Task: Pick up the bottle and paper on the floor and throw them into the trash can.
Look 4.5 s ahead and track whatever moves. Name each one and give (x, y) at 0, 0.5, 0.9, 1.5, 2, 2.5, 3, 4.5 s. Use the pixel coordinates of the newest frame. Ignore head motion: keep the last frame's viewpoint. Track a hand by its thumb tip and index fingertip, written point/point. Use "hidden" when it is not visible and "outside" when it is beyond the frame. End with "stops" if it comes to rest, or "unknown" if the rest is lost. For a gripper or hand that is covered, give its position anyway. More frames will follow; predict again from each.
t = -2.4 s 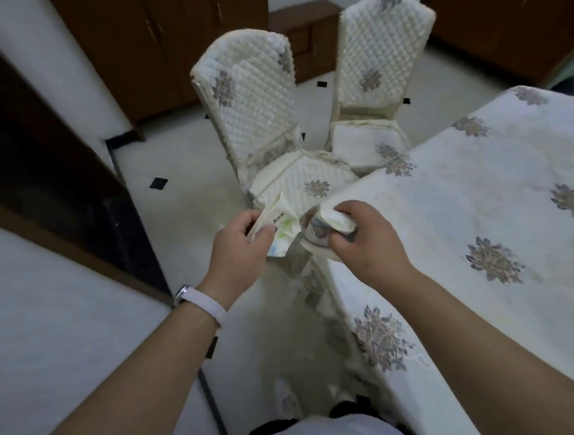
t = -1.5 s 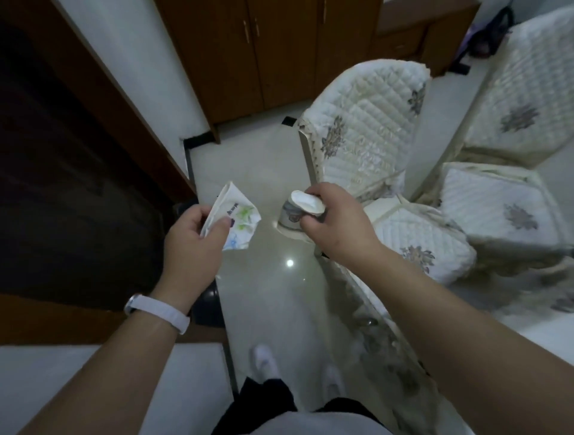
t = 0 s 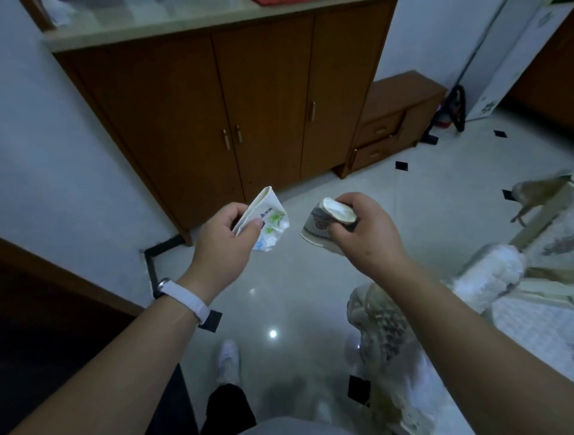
crushed white paper cup with green print: (265, 220) (203, 138) (239, 123) (336, 73) (392, 52) (434, 34) (495, 44) outside
crushed gray patterned paper cup: (326, 225) (260, 158) (280, 140) (370, 87) (421, 74) (457, 48) (516, 63) outside
left hand: (258, 217)/(262, 216) (198, 136)/(200, 135) (235, 122)/(236, 122) (332, 71)/(334, 70) (390, 51)/(390, 51) (432, 33)/(427, 34) (494, 42)/(488, 43) outside
right hand: (335, 222)/(333, 206) (267, 156)/(268, 143) (288, 139)/(288, 128) (376, 86)/(379, 78) (426, 74)/(431, 67) (463, 48)/(471, 40) (520, 64)/(528, 59) outside

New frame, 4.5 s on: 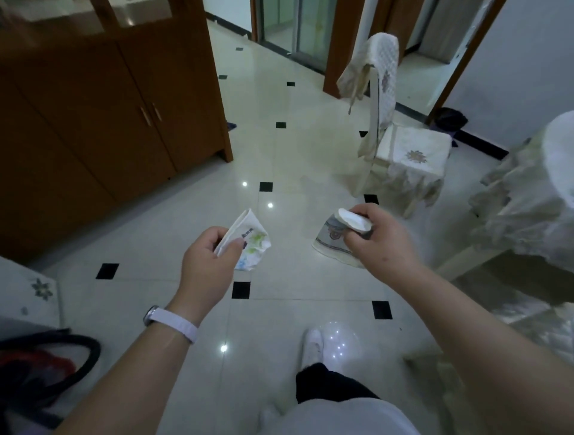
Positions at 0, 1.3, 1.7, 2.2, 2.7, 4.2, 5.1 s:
crushed white paper cup with green print: (248, 240) (286, 65) (294, 40) (325, 20) (348, 5) outside (479, 11)
crushed gray patterned paper cup: (341, 236) (334, 98) (334, 76) (352, 55) (372, 41) (455, 28) (476, 42)
left hand: (237, 241)/(238, 248) (282, 65)/(282, 66) (290, 39)/(289, 40) (323, 16)/(321, 22) (346, 3)/(345, 6) outside (479, 10)/(477, 11)
right hand: (349, 233)/(347, 218) (332, 67)/(334, 62) (329, 43)/(332, 38) (355, 25)/(358, 22) (376, 11)/(378, 8) outside (483, 16)/(488, 15)

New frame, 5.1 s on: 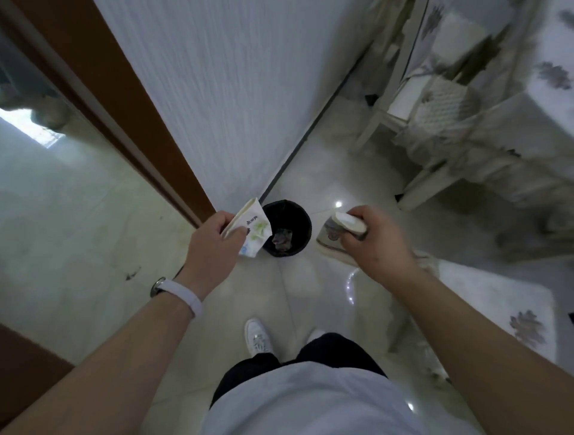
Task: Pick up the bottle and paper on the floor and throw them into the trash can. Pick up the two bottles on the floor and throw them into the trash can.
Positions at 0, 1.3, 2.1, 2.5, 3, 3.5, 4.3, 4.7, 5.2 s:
crushed white paper cup with green print: (251, 228) (286, 205) (284, 216) hidden hidden hidden hidden hidden hidden
crushed gray patterned paper cup: (339, 236) (298, 224) (285, 232) (285, 232) (285, 232) hidden hidden hidden hidden
left hand: (242, 226)/(240, 232) (281, 205)/(281, 207) (282, 216)/(283, 213) (318, 185)/(321, 178) (403, 145)/(413, 136) outside unknown
right hand: (343, 235)/(344, 220) (301, 207)/(305, 203) (299, 224)/(304, 221) (336, 187)/(344, 188) (426, 157)/(443, 164) outside unknown

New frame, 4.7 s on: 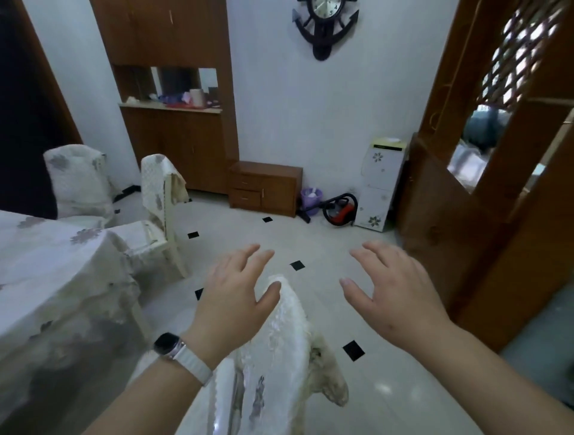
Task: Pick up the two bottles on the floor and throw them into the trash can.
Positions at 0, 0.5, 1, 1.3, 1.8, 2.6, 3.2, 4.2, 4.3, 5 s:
left hand: (276, 284)/(268, 256) (318, 216)/(312, 201) (367, 182)/(355, 172) (351, 172)/(341, 162) (309, 156)/(303, 149) (301, 130)/(295, 127) (279, 127)/(274, 124) (235, 117)/(229, 115) (233, 115)/(227, 114) (197, 114)/(191, 112)
right hand: (347, 280)/(353, 257) (364, 214)/(368, 206) (399, 181)/(394, 179) (380, 170)/(376, 168) (338, 148)/(337, 147) (321, 126)/(318, 126) (295, 124)/(292, 123) (244, 115)/(241, 114) (242, 113)/(239, 113) (206, 112)/(202, 112)

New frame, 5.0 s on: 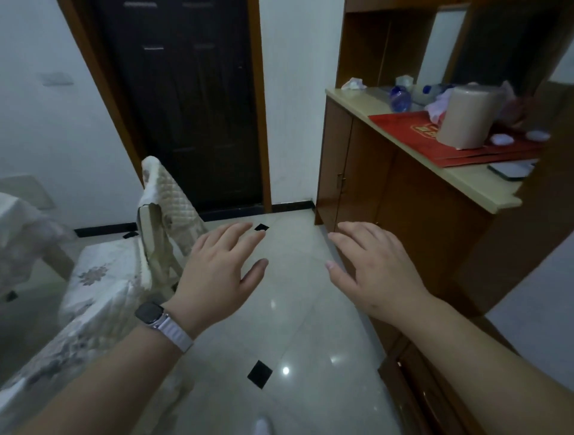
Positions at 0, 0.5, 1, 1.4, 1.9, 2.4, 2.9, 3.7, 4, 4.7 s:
left hand: (263, 261)/(258, 235) (229, 166)/(227, 151) (245, 130)/(239, 123) (238, 111)/(231, 106) (204, 102)/(199, 96) (165, 100)/(158, 97) (146, 87)/(136, 86) (75, 107)/(63, 108) (35, 109)/(21, 109) outside
right hand: (330, 262)/(332, 241) (264, 151)/(270, 147) (276, 120)/(276, 121) (267, 101)/(265, 103) (227, 95)/(227, 94) (183, 85)/(182, 86) (164, 74)/(157, 78) (93, 94)/(88, 96) (55, 96)/(49, 98) outside

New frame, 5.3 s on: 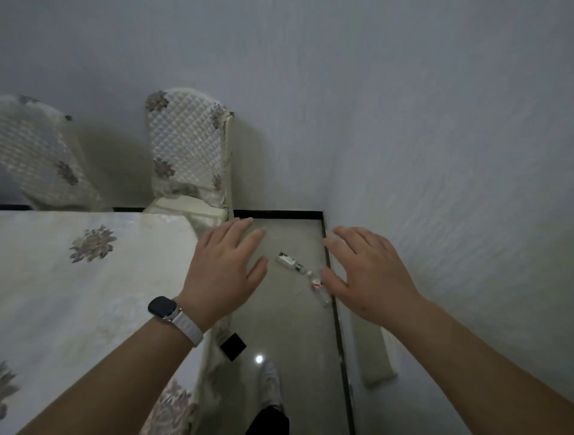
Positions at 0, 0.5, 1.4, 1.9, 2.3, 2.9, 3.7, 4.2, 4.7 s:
clear bottle with green neck band and white label: (291, 263) (291, 263) (291, 263) (291, 263) (291, 261) (289, 256) (287, 166) (254, 119) (221, 83)
clear bottle with white cap and red label: (318, 287) (318, 287) (318, 287) (318, 287) (317, 285) (316, 271) (309, 172) (289, 114) (259, 79)
left hand: (262, 258)/(257, 234) (287, 174)/(287, 161) (292, 208)/(291, 207) (291, 255)/(289, 253) (290, 262)/(288, 256) (290, 257)/(286, 253) (291, 168)/(284, 165) (260, 121)/(251, 117) (227, 85)/(221, 82)
right hand: (326, 268)/(331, 246) (328, 185)/(334, 178) (319, 215)/(325, 211) (316, 261)/(321, 261) (310, 284)/(319, 279) (309, 267)/(316, 267) (303, 168)/(314, 161) (284, 111)/(293, 100) (254, 75)/(261, 64)

